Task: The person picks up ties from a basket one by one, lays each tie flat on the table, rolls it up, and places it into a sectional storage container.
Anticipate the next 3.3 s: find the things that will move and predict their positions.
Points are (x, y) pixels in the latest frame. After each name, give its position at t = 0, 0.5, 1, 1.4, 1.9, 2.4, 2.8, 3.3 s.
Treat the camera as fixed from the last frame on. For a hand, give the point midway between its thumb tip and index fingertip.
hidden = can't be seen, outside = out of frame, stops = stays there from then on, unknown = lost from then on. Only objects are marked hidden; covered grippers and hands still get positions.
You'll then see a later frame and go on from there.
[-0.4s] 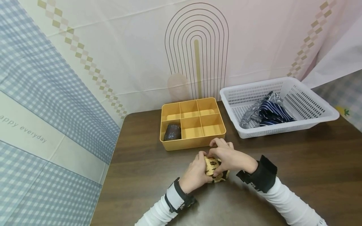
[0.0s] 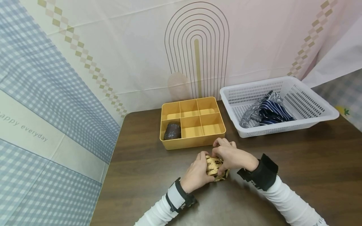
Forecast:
yellow patterned tie: (214, 167) (215, 167) (215, 167) (218, 167) (218, 169) (217, 167) (194, 142) (194, 124)
left hand: (213, 166) (215, 167) (214, 167) (216, 165) (216, 166) (217, 166) (195, 141) (193, 115)
right hand: (219, 168) (223, 168) (215, 166) (220, 167) (224, 169) (221, 168) (224, 144) (245, 137)

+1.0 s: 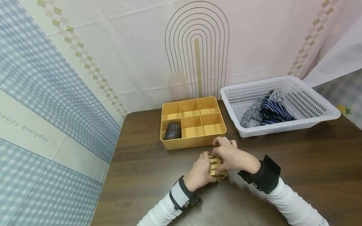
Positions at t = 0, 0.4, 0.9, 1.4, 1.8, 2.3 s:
yellow patterned tie: (215, 167) (218, 167) (219, 169) (218, 167) (194, 142) (194, 124)
left hand: (214, 167) (216, 165) (217, 166) (218, 166) (195, 141) (193, 115)
right hand: (216, 166) (221, 167) (225, 169) (222, 168) (224, 144) (246, 136)

